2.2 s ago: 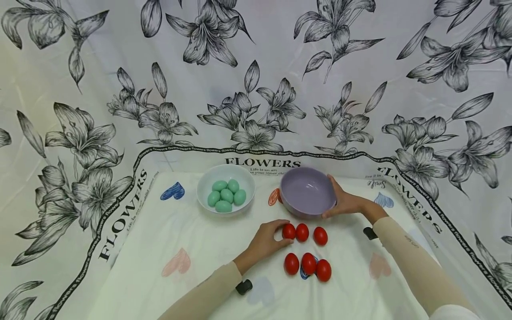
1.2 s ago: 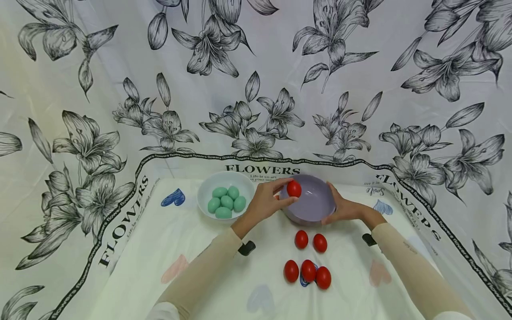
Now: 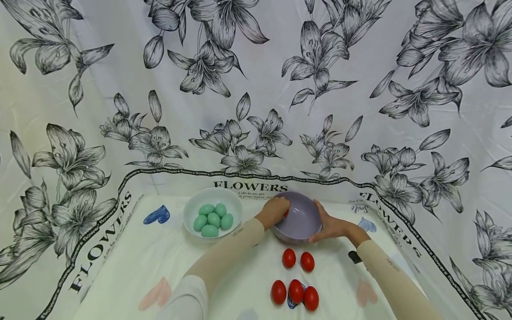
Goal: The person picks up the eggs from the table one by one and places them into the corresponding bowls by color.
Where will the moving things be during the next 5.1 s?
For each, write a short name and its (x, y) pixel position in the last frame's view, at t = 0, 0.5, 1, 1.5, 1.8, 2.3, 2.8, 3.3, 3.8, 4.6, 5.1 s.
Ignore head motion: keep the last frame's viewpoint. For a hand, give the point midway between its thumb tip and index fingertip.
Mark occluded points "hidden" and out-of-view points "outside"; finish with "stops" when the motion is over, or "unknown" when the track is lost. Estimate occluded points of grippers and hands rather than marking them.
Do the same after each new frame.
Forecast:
red egg: (286, 212) (291, 212) (297, 213) (302, 215) stops
red egg: (289, 258) (289, 258) (289, 258) (289, 258) (289, 258) (289, 257) (290, 257) (301, 229) (295, 196) (292, 206) (288, 211)
left hand: (279, 217) (279, 217) (290, 206) (292, 239) (291, 255) (289, 260) (291, 261) (299, 231) (294, 198) (293, 207) (286, 215)

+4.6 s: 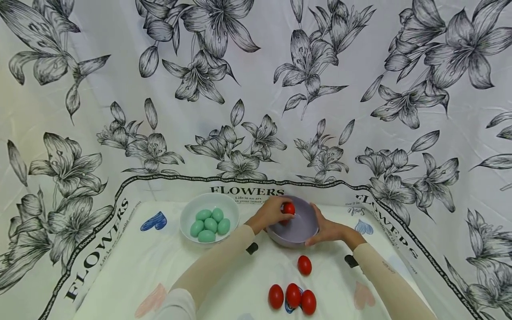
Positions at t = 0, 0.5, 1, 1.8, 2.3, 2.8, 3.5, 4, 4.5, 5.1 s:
red egg: (288, 209) (285, 215) (286, 215) (282, 215) stops
red egg: (304, 265) (304, 265) (304, 265) (304, 265) (304, 265) (304, 265) (304, 264) (305, 265) (311, 253) (305, 204)
left hand: (289, 210) (283, 219) (282, 221) (297, 216) (315, 253) (312, 262) (306, 267) (307, 269) (312, 256) (306, 205)

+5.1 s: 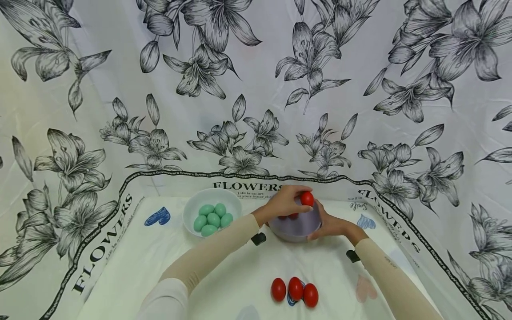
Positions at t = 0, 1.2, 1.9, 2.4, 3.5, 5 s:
red egg: (307, 199) (305, 213) (303, 214) stops
red egg: (278, 290) (278, 290) (278, 290) (278, 290) (278, 290) (278, 269)
left hand: (308, 201) (303, 218) (299, 219) (303, 207) (283, 278) (277, 268)

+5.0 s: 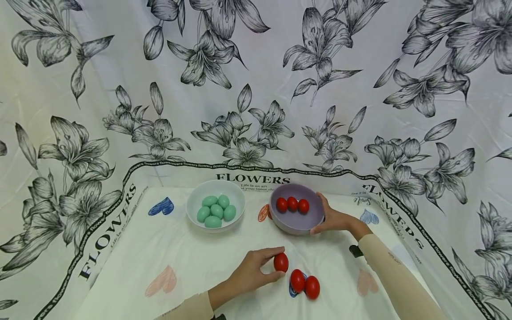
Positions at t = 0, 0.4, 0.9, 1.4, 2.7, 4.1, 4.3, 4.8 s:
red egg: (281, 262) (280, 220) (287, 209) (289, 215) hidden (298, 218) stops
left hand: (280, 262) (279, 221) (287, 211) (287, 219) (282, 217) (303, 251) (302, 265) (299, 280)

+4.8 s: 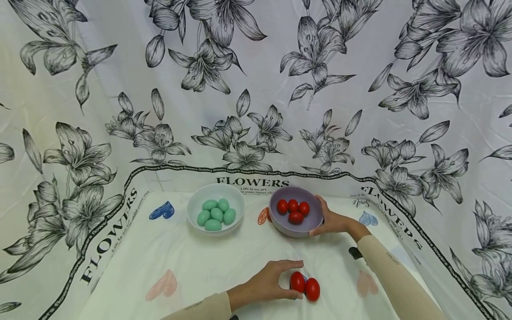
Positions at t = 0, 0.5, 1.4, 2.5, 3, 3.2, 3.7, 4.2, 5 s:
red egg: (298, 283) (297, 283) (297, 259) (286, 215) hidden hidden hidden hidden (283, 216)
left hand: (299, 281) (298, 285) (297, 261) (281, 220) (283, 219) (283, 218) (283, 216) (283, 217) (319, 240)

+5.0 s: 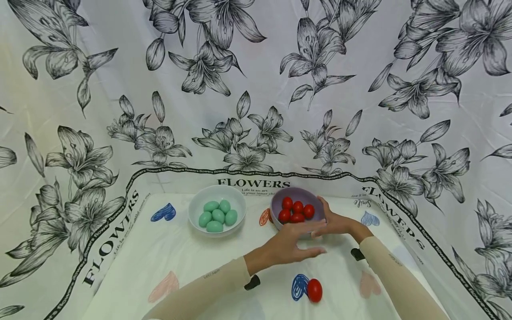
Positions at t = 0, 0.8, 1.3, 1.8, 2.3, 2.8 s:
red egg: (314, 290) (314, 290) (315, 291) (315, 287) (308, 240) hidden
left hand: (320, 241) (316, 287) (314, 295) (314, 289) (308, 241) unknown

